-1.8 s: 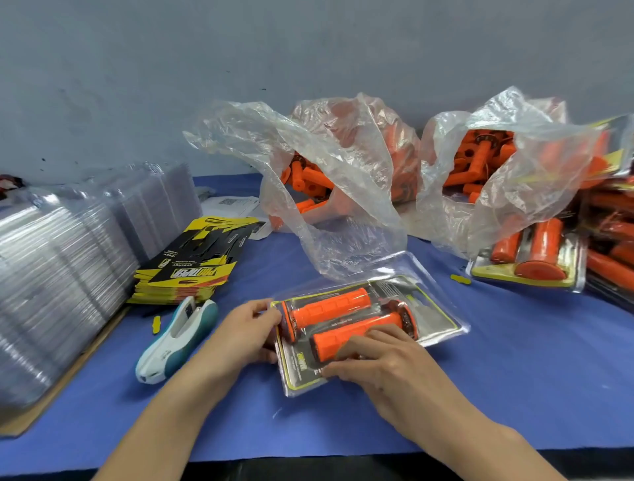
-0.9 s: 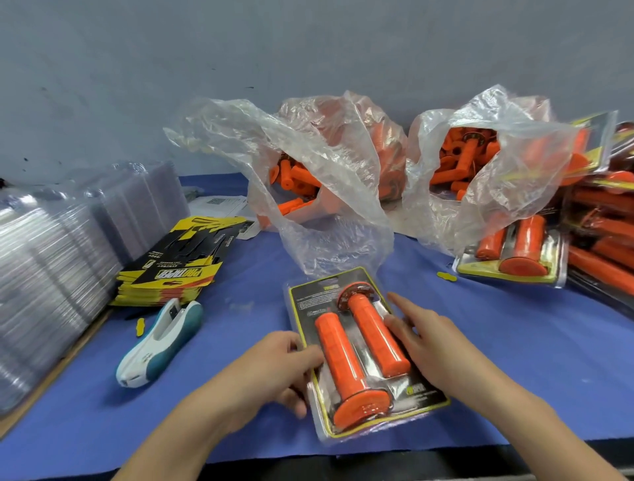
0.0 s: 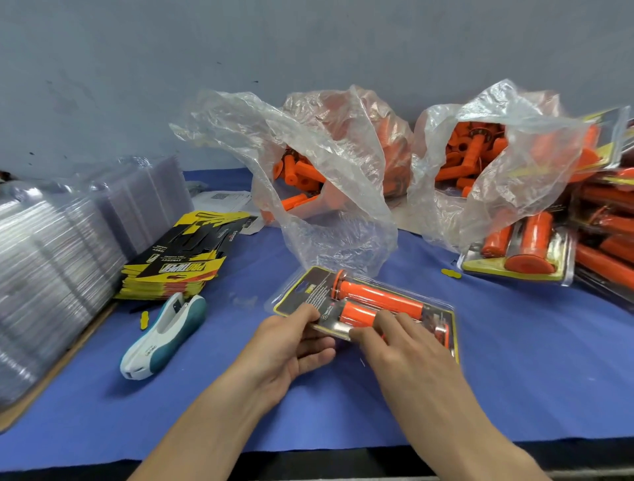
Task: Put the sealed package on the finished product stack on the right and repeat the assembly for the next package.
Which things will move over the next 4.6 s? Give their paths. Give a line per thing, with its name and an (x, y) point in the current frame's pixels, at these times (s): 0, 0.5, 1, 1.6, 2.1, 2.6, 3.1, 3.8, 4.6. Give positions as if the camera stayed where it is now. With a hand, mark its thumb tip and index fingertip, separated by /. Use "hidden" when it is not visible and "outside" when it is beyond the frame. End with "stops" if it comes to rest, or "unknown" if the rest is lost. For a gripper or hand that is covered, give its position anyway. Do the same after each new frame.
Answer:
blister package of orange grips: (371, 312) (377, 313) (377, 314) (371, 309) (370, 310) (378, 307) (376, 306) (377, 307) (392, 307)
teal and white stapler: (162, 336) (162, 336) (162, 336) (162, 336) (177, 317) (246, 359) (284, 342) (291, 346) (272, 348)
left hand: (323, 314)/(331, 327) (300, 326)/(303, 333) (305, 295)/(298, 319) (288, 309)/(286, 303) (205, 321)/(162, 316) (278, 314)/(279, 369) (307, 293)/(321, 332) (314, 300)/(323, 335) (301, 302)/(309, 345)
right hand: (384, 373)/(368, 354) (400, 357)/(376, 344) (356, 359)/(344, 347) (345, 348)/(322, 332) (345, 347)/(322, 329) (350, 339)/(330, 322) (343, 339)/(327, 324) (336, 335)/(326, 296) (336, 333)/(323, 287)

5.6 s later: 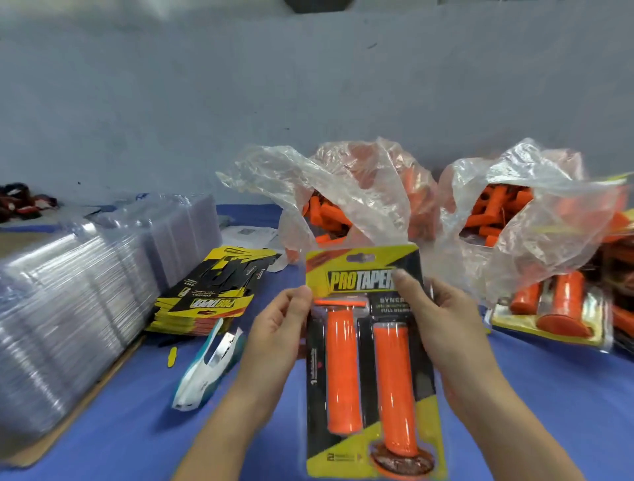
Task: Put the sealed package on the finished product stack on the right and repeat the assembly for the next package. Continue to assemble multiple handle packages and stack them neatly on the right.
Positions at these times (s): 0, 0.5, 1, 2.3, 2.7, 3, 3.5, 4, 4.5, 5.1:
blister package of orange grips: (369, 362) (371, 373) (396, 361) outside (621, 189) stops
left hand: (308, 289)/(325, 306) (317, 289)/(337, 306) (355, 359)/(365, 362) outside unknown
right hand: (395, 270)/(391, 294) (398, 287)/(384, 303) (441, 291)/(429, 302) (633, 303)/(605, 288) unknown

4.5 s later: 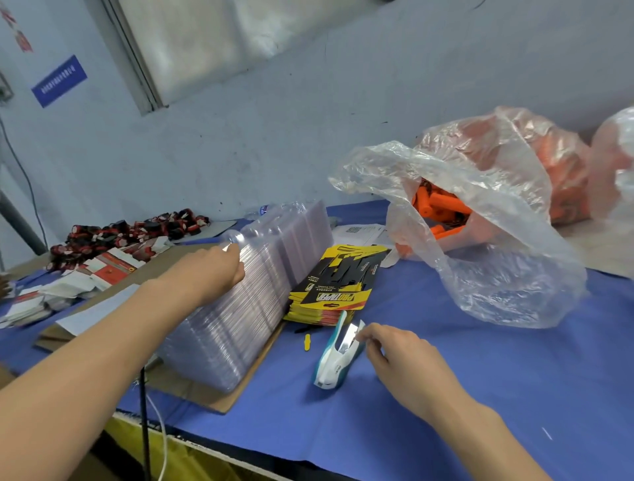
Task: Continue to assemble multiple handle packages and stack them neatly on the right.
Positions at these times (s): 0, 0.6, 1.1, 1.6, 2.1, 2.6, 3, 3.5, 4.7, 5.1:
clear plastic clamshell: hidden (258, 239) (249, 141) (473, 189) (620, 400) (633, 409) stops
black and yellow insert card: hidden hidden hidden hidden hidden (341, 275) (336, 275) (341, 277) (415, 225) (469, 264)
left hand: (229, 264)/(225, 266) (204, 257)/(217, 253) (140, 157)/(137, 154) (315, 151)/(326, 167) (501, 309)/(499, 302) (349, 303)/(349, 295) (339, 298)/(341, 291) (364, 298)/(354, 288) (329, 212)/(334, 220) (361, 241)/(373, 251)
right hand: (370, 336)/(358, 336) (368, 337)/(356, 337) (373, 327)/(357, 311) (545, 266)/(503, 239) (569, 309)/(547, 289) (496, 334)/(473, 312) (451, 316)/(432, 300) (485, 313)/(466, 296) (503, 269)/(506, 232) (584, 270)/(558, 231)

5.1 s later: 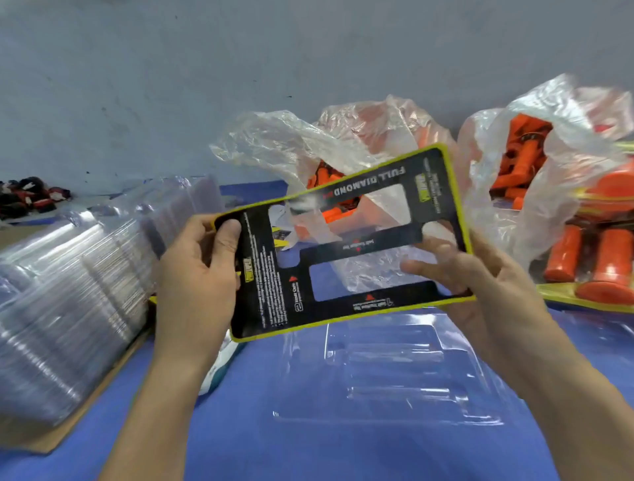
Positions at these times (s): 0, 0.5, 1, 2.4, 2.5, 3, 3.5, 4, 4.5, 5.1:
black and yellow insert card: (342, 246) (364, 296) (368, 346) (360, 289) (383, 295) (372, 306) (362, 346) (377, 363) (382, 369) (378, 373)
left hand: (230, 220)/(243, 232) (281, 249)/(279, 270) (299, 291)/(288, 311) (288, 272)/(295, 267) (304, 282)/(304, 277) (291, 294)/(295, 291) (290, 313)/(294, 313) (304, 329)/(306, 318) (299, 315)/(301, 309) (282, 319)/(285, 318)
right hand: (440, 251)/(424, 213) (465, 267)/(452, 288) (483, 281)/(467, 278) (470, 302)/(465, 269) (473, 300)/(472, 258) (477, 299)/(468, 309) (490, 298)/(464, 265) (486, 304)/(461, 276) (485, 301)/(459, 278) (396, 320)/(372, 301)

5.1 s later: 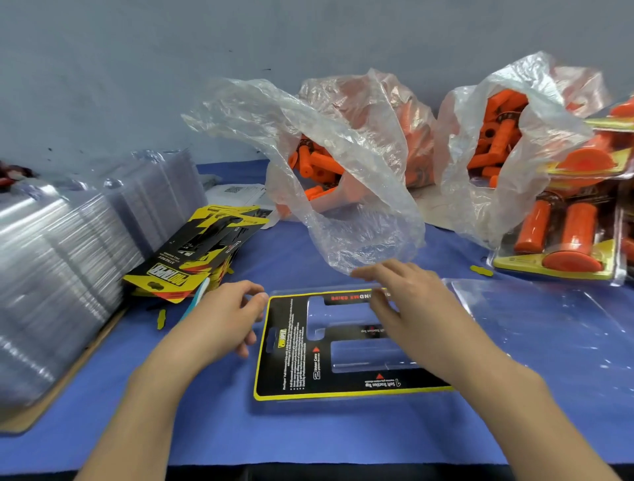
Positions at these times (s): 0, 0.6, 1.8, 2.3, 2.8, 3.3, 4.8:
black and yellow insert card: (357, 340) (366, 338) (381, 339) (384, 337) (384, 337) (382, 337) (367, 337)
left hand: (262, 294)/(266, 293) (277, 290)/(273, 306) (286, 361)/(273, 357) (283, 388)/(274, 355) (287, 387)/(273, 356) (294, 328)/(279, 352) (295, 328)/(273, 352)
right hand: (374, 290)/(352, 272) (329, 311)/(311, 300) (295, 360)/(291, 325) (297, 358)/(293, 324) (298, 359)/(295, 325) (297, 358)/(292, 325) (454, 292)/(442, 289)

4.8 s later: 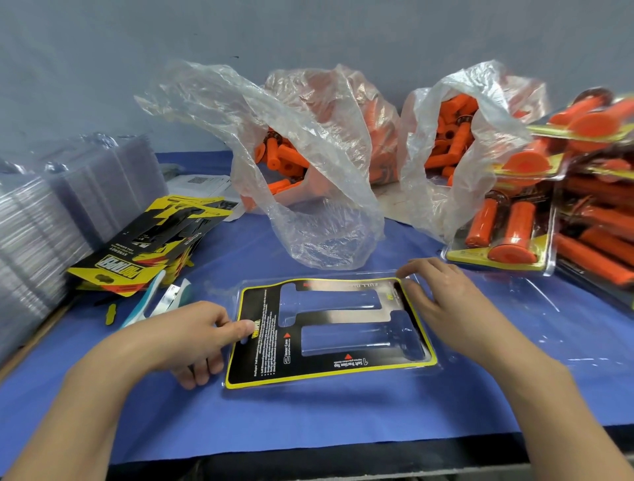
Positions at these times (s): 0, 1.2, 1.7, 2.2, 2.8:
left hand: (255, 320)/(232, 345) (405, 371)/(423, 355) (423, 377)/(425, 353) (301, 255)/(306, 241) (265, 223)/(271, 216)
right hand: (408, 282)/(397, 280) (407, 284)/(394, 285) (407, 283)/(394, 285) (403, 265)/(388, 260) (370, 222)/(355, 216)

